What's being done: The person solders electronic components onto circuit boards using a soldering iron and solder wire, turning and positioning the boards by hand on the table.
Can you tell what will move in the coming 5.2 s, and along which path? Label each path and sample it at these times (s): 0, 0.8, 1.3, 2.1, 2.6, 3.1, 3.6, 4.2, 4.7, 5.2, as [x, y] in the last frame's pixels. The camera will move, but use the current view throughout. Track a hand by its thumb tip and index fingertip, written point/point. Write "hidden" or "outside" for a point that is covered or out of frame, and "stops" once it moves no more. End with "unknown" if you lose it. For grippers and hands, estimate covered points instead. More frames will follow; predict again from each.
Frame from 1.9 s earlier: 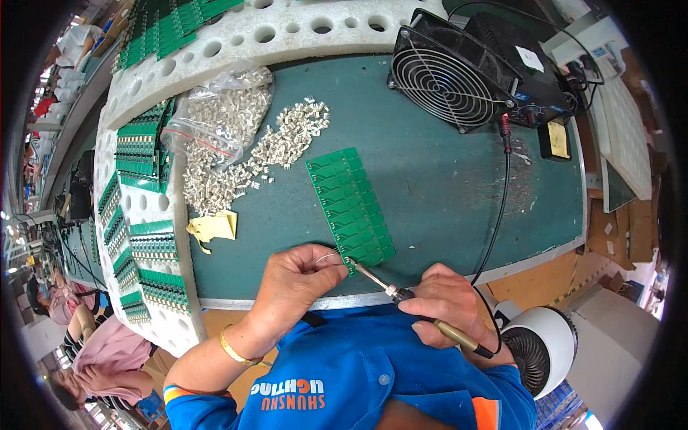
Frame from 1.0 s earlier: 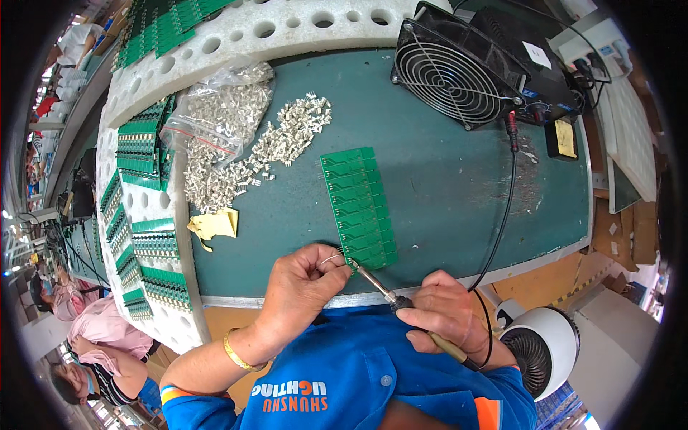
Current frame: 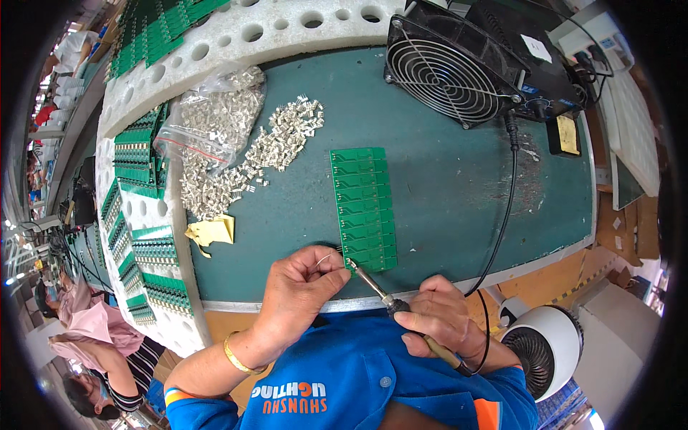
soldering iron: [410, 317] [409, 317] [411, 315] [412, 315] [419, 315] [424, 314] [421, 315] [420, 313] [419, 314] [424, 311]
thin solder wire: [326, 257] [325, 254] [324, 254] [324, 257] [326, 257] [314, 263] [332, 262] [341, 262] [340, 262] [333, 261]
left hand: [347, 272]/[345, 269] [346, 270]/[344, 266] [346, 268]/[344, 262] [346, 273]/[344, 267] [346, 272]/[341, 260] [326, 276]/[317, 269] [329, 267]/[323, 272] [336, 267]/[329, 272] [339, 267]/[333, 271] [333, 267]/[326, 269]
right hand: [398, 331]/[396, 317] [395, 334]/[395, 316] [399, 331]/[398, 314] [403, 326]/[401, 314] [413, 331]/[411, 310] [419, 325]/[421, 305] [412, 321]/[415, 307] [411, 320]/[412, 304] [410, 322]/[412, 306] [413, 320]/[416, 301]

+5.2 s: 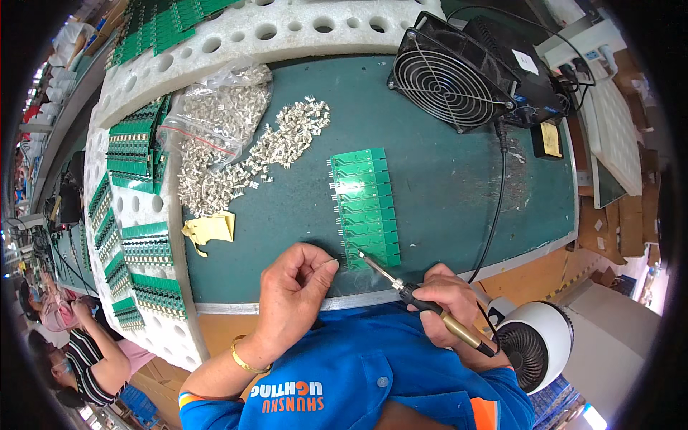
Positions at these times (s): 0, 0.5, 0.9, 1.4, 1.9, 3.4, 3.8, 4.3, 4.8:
soldering iron: [426, 303] [420, 305] [411, 287] [414, 282] [432, 305] [422, 272] stops
thin solder wire: [333, 259] [330, 271] [327, 272] [329, 261] [330, 257] hidden hidden hidden hidden
yellow cloth scrap: [210, 228] [210, 228] [210, 228] [210, 228] [210, 228] [228, 230] [230, 227] [235, 243] [257, 251]
left hand: [334, 264]/[326, 267] [338, 275]/[329, 253] [337, 271]/[334, 250] [342, 261]/[344, 259] [345, 257]/[348, 258] [218, 235]/[227, 217] [218, 237]/[227, 221] [221, 242]/[227, 236] [245, 257]/[250, 247]
right hand: [415, 312]/[419, 293] [409, 315]/[409, 295] [400, 320]/[405, 282] [401, 314]/[403, 273] [420, 321]/[420, 298] [430, 298]/[421, 262] stops

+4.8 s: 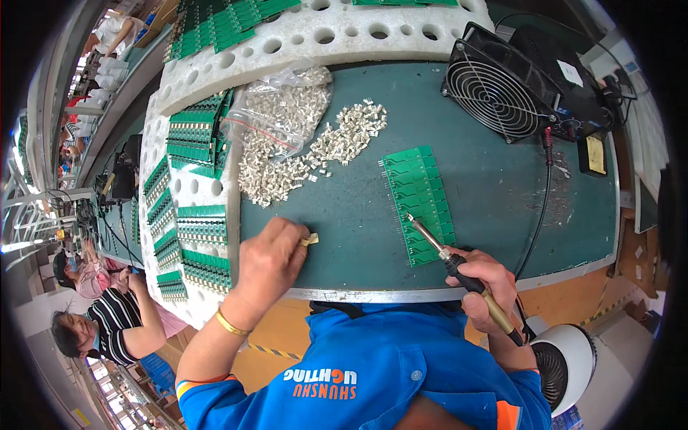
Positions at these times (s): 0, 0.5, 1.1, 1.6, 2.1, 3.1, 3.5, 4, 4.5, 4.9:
soldering iron: [464, 276] [465, 274] [467, 275] [469, 272] [475, 267] [478, 261] [476, 268] [480, 281] [475, 304] [473, 302]
yellow cloth scrap: [308, 240] [300, 245] [305, 250] [309, 250] [380, 253] [400, 259] [398, 263] stops
left hand: [297, 244]/[303, 236] [288, 261]/[303, 248] [300, 248]/[300, 247] [303, 251]/[298, 247] [380, 249]/[378, 245] [404, 252]/[403, 251] [406, 257]/[404, 256] stops
right hand: [464, 303]/[462, 267] [463, 300]/[463, 264] [464, 303]/[463, 265] [474, 299]/[464, 260] [485, 288]/[468, 250] [495, 283]/[474, 245] [487, 286]/[470, 248] [484, 305]/[476, 265] [465, 322]/[468, 296] [468, 321]/[467, 293]

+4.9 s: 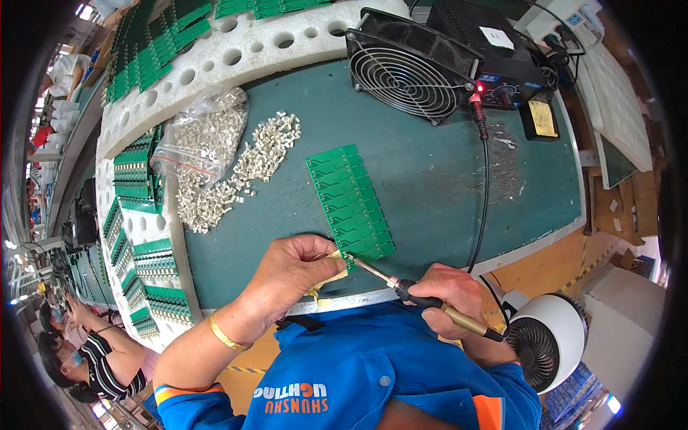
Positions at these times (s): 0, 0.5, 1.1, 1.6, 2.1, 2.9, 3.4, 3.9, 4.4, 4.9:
soldering iron: [423, 298] [422, 297] [421, 297] [420, 297] [420, 297] [418, 302] [417, 302] [418, 301] [431, 299] [453, 299]
right hand: [420, 318]/[415, 289] [415, 317]/[413, 290] [414, 316]/[412, 290] [411, 318]/[410, 292] [411, 316]/[409, 291] [408, 316]/[407, 298] [409, 315]/[406, 298] [407, 314]/[404, 298] [421, 316]/[423, 295] [449, 320]/[451, 293]

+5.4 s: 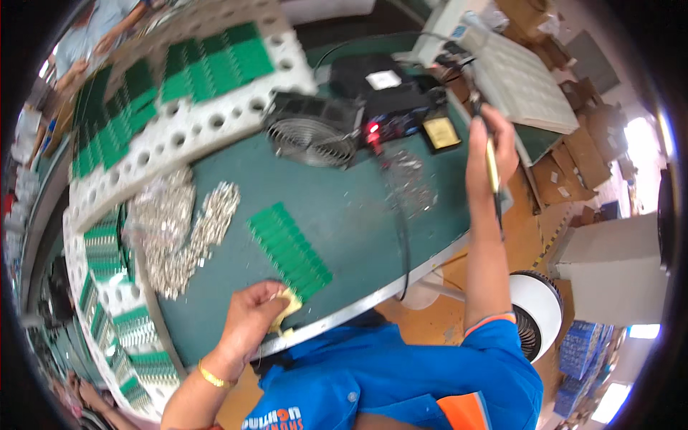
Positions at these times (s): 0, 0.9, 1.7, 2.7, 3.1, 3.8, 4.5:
soldering iron: [485, 140] [374, 311] [373, 312] [368, 312] [407, 287] [474, 140] [331, 262]
right hand: [469, 125]/[477, 110] [366, 323]/[362, 307] [367, 324]/[361, 310] [363, 324]/[357, 310] [402, 298]/[401, 280] [463, 122]/[466, 106] [318, 286]/[315, 264]

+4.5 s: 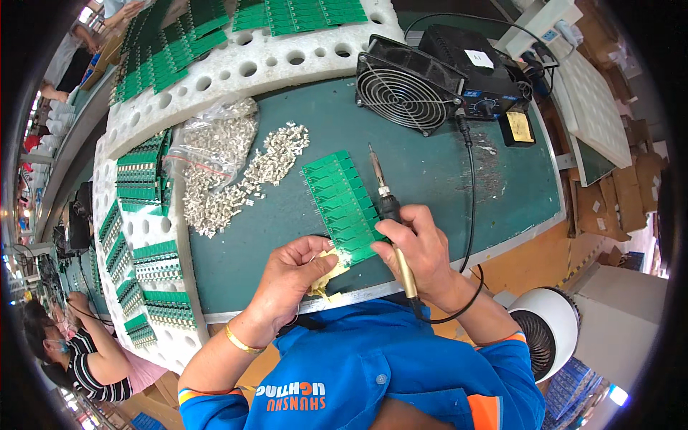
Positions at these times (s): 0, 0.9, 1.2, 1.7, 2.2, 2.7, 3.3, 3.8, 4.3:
green circuit board panel: [344, 209] [306, 212] [313, 209] [317, 201] [336, 222] stops
soldering iron: [394, 228] [352, 249] [359, 244] [369, 232] [376, 245] [394, 260] [405, 281] [397, 281] [393, 280]
thin solder wire: hidden hidden hidden hidden hidden hidden [291, 275] [308, 267] [311, 267]
yellow cloth scrap: [329, 271] [289, 286] [292, 281] [297, 269] [292, 253] [262, 246] stops
left hand: [335, 256]/[339, 248] [292, 273]/[298, 258] [294, 268]/[302, 251] [298, 264]/[305, 246] [290, 254]/[291, 245] [256, 245]/[242, 226] [287, 278]/[284, 266] [299, 273]/[294, 250] [305, 273]/[299, 250]
right hand: [374, 250]/[380, 226] [329, 260]/[326, 263] [334, 253]/[337, 254] [343, 245]/[351, 238] [360, 251]/[359, 241] [381, 287]/[382, 268] [398, 292]/[394, 280] [390, 287]/[387, 279] [386, 287]/[384, 279]

